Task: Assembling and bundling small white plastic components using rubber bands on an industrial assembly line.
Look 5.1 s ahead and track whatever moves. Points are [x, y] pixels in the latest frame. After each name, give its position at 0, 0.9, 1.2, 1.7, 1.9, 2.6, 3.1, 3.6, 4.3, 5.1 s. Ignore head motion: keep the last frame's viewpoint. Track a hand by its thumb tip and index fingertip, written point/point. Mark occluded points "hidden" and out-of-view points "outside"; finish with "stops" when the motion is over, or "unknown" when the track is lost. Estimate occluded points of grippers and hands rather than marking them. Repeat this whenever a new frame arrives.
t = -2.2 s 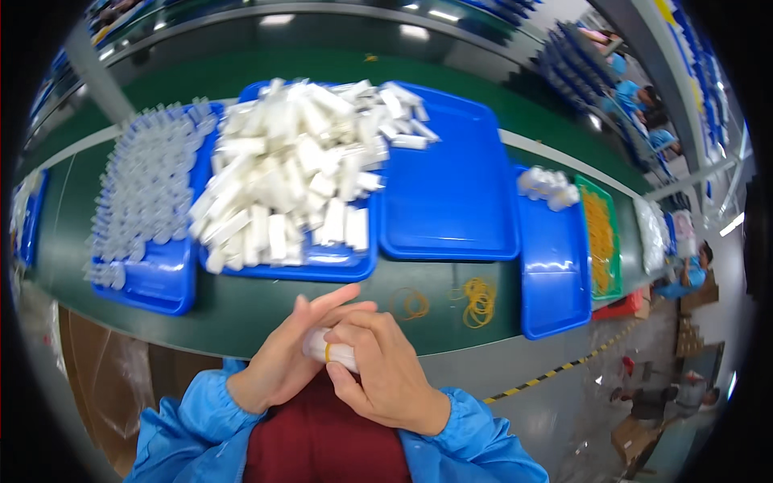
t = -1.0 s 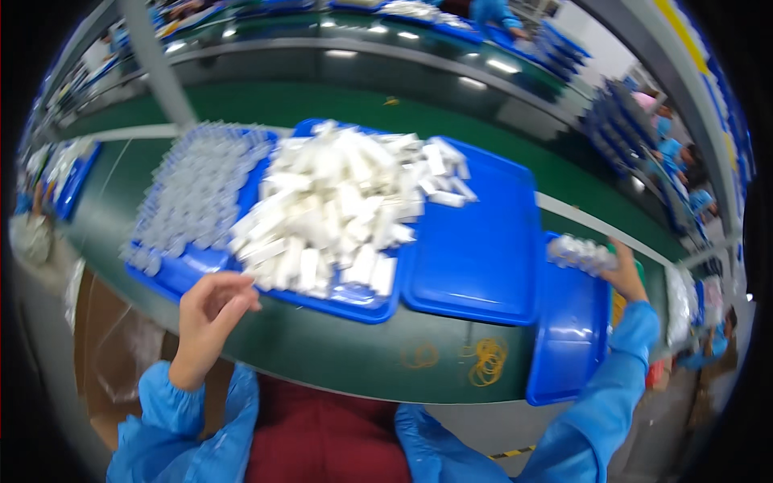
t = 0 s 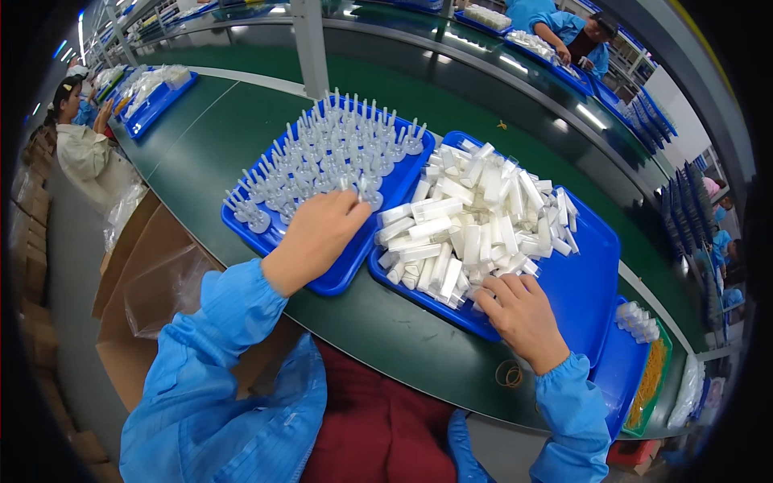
translucent pronged plastic base: [368, 200] [439, 373] [435, 371] [427, 354] [424, 355] [447, 401] [447, 384] [440, 365] [454, 401] [458, 372]
white wedge in clear sleeve: hidden [491, 335] [466, 357] [452, 334] [451, 334] [475, 394] [465, 387] [454, 341] hidden hidden
white wedge in clear sleeve: hidden hidden hidden [513, 265] [518, 297] [499, 383] [467, 387] [463, 347] [463, 369] [465, 336]
white wedge in clear sleeve: hidden hidden hidden hidden [528, 265] [528, 265] [528, 265] [517, 292] [502, 374] [486, 350]
left hand: [349, 225]/[360, 214] [429, 381]/[439, 368] [418, 372]/[435, 370] [419, 361]/[430, 350] [417, 363]/[430, 351] [438, 400]/[458, 396] [443, 388]/[458, 369] [429, 370]/[445, 358] [430, 404]/[462, 407] [441, 377]/[458, 369]
right hand: [490, 309]/[482, 293] [505, 330]/[503, 303] [464, 357]/[479, 323] [516, 289]/[512, 269] [507, 305]/[518, 288] [493, 358]/[494, 373] [474, 352]/[482, 366] [523, 310]/[531, 295] [510, 341]/[509, 363] [566, 256]/[572, 251]

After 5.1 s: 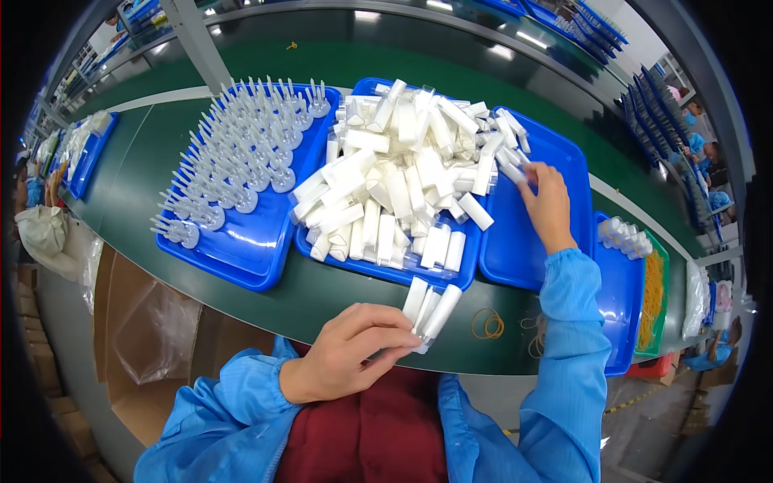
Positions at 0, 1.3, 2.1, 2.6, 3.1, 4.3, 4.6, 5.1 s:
translucent pronged plastic base: [418, 342] [393, 369] [377, 336] [377, 333] [405, 338] [415, 354] [416, 352] [379, 309]
white wedge in clear sleeve: [513, 170] [410, 368] hidden hidden hidden hidden hidden hidden
yellow rubber band: hidden hidden [481, 323] [482, 323] [443, 334] hidden hidden [365, 316]
left hand: [404, 349]/[414, 340] [408, 386]/[410, 302] [406, 347]/[394, 338] [409, 350]/[399, 340] [436, 338]/[421, 324] [447, 372]/[458, 308] [425, 352]/[436, 292] [422, 318]/[417, 286]
right hand: [524, 180]/[529, 174] [405, 339]/[425, 339] [481, 290]/[489, 268] [493, 329]/[493, 313] [460, 328]/[468, 322] [459, 317]/[492, 250] [403, 370]/[432, 309] [423, 377]/[434, 290]

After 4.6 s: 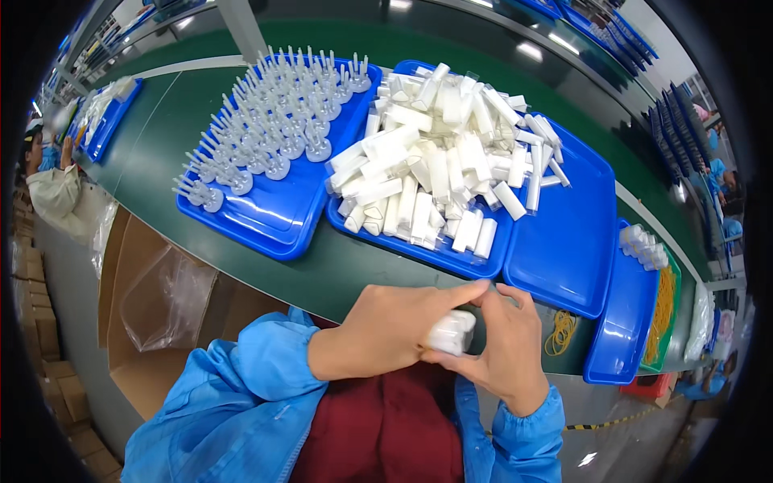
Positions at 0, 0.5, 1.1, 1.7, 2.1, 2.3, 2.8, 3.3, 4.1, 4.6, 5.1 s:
translucent pronged plastic base: [447, 334] [415, 286] [439, 321] [466, 340] [651, 308] [645, 276] [652, 279] stops
yellow rubber band: hidden [401, 292] [437, 320] [469, 340] [652, 309] [647, 277] [653, 279] stops
translucent pronged plastic base: hidden hidden hidden hidden [233, 180] [214, 195] [414, 277] [441, 323] [441, 317] [438, 326] [461, 358]
white wedge in clear sleeve: [510, 200] [510, 200] [510, 200] [510, 200] [510, 200] [510, 200] [509, 199] [526, 252] [471, 290] [466, 300] [492, 331]
white wedge in clear sleeve: hidden hidden hidden hidden hidden hidden hidden [533, 193] [533, 193] [548, 243] [523, 308]
left hand: [453, 337]/[472, 275] [458, 300]/[452, 268] [430, 251]/[469, 256] [261, 197]/[260, 182] [229, 191]/[233, 167] [221, 201]/[219, 177] [402, 285]/[419, 275] [437, 331]/[453, 315] [433, 327]/[446, 312] [428, 333]/[442, 321] [451, 362]/[472, 356]
right hand: [427, 354]/[464, 294] [454, 360]/[472, 273] [427, 330]/[446, 300] [470, 357]/[493, 320] [656, 303]/[666, 303] [652, 275]/[663, 277] [522, 219]/[532, 204] [526, 253]/[530, 225] [536, 231]/[536, 218] [563, 241]/[559, 246] [539, 266]/[524, 293]

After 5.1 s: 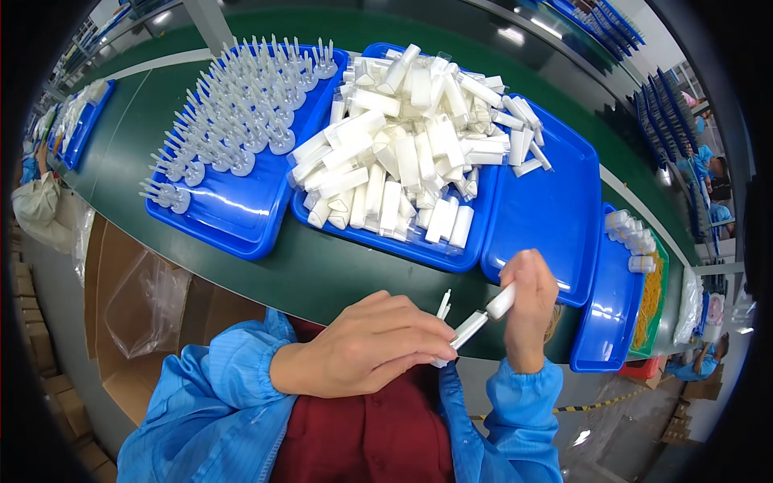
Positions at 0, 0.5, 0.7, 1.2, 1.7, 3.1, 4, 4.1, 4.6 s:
translucent pronged plastic base: [437, 356] [421, 338] [417, 320] [423, 334] [418, 335] [380, 291] [425, 341] stops
white wedge in clear sleeve: [502, 301] [446, 331] [443, 285] [418, 290] [407, 293] hidden hidden hidden hidden
white wedge in clear sleeve: hidden hidden hidden [476, 260] [467, 279] [403, 257] [423, 292] stops
white wedge in clear sleeve: hidden hidden hidden hidden hidden [474, 176] [485, 274] [483, 276] [473, 282]
left hand: [427, 360]/[448, 355] [416, 340]/[425, 321] [411, 332]/[415, 312] [402, 343]/[433, 343] [403, 352]/[429, 344] [378, 304]/[386, 293] [405, 360]/[436, 347] [403, 359]/[435, 346] [400, 360]/[430, 345]
right hand: [519, 255]/[504, 284] [459, 289]/[455, 298] [483, 213]/[480, 188] [498, 228]/[479, 213] [472, 263]/[476, 237] [474, 199]/[483, 163] [495, 257]/[498, 239] [495, 259]/[497, 243] [484, 267]/[490, 251]

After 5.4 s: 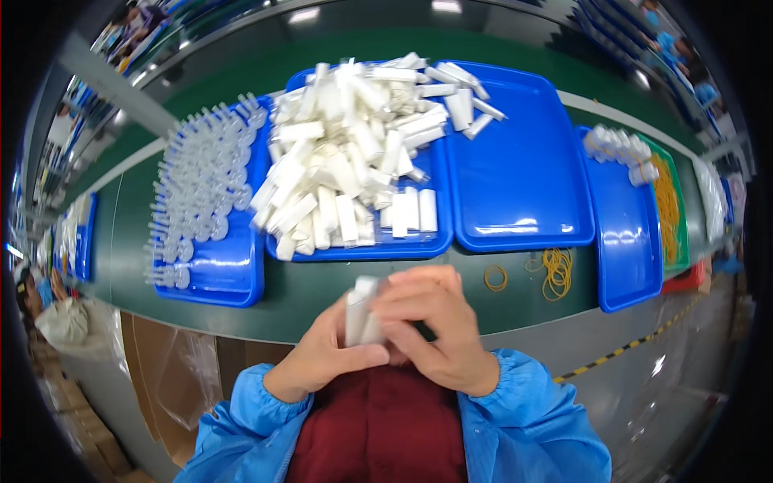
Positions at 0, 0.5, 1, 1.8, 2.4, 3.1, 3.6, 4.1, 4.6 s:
translucent pronged plastic base: [362, 321] [395, 336] [371, 320] [378, 293] [429, 281] [418, 292] [414, 312] [550, 259] [651, 228]
yellow rubber band: [534, 264] [534, 264] [524, 268] [424, 304] hidden hidden hidden hidden hidden
left hand: [388, 354]/[383, 289] [419, 347]/[422, 336] [411, 334]/[395, 330] [421, 300]/[409, 291] [454, 324]/[436, 304] [434, 316]/[406, 228] [409, 263]/[430, 252] [304, 269]/[285, 245] [173, 277]/[166, 266]
right hand: [381, 333]/[388, 298] [415, 361]/[423, 297] [504, 271]/[514, 269] [450, 302]/[459, 290] [440, 327]/[448, 280] [458, 323]/[442, 233] [408, 315]/[419, 288] [562, 273]/[582, 243] [654, 220]/[666, 214]

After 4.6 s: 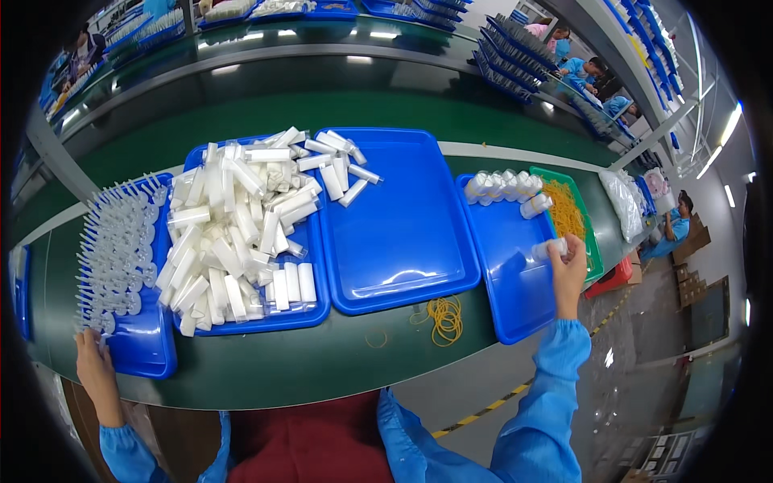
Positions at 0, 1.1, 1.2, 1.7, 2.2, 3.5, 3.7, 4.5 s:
translucent pronged plastic base: [94, 338] [242, 358] [247, 366] [243, 383] [261, 397] [207, 379] [235, 382] [283, 390]
white wedge in clear sleeve: hidden [277, 291] [275, 287] [250, 365] [274, 325] [200, 350] [232, 353] hidden
white wedge in clear sleeve: hidden hidden hidden hidden hidden hidden [251, 288] [287, 376]
left hand: [100, 350]/[92, 339] [244, 370]/[240, 360] [250, 377]/[243, 366] [251, 396]/[245, 380] [265, 411]/[263, 400] [215, 384]/[192, 382] [243, 387]/[224, 383] [288, 395]/[277, 381]
right hand: [550, 242]/[564, 232] [293, 302]/[285, 298] [295, 306]/[287, 300] [254, 380]/[243, 348] [274, 336]/[273, 289] [211, 309]/[186, 280] [260, 293]/[234, 271] [295, 385]/[275, 370]

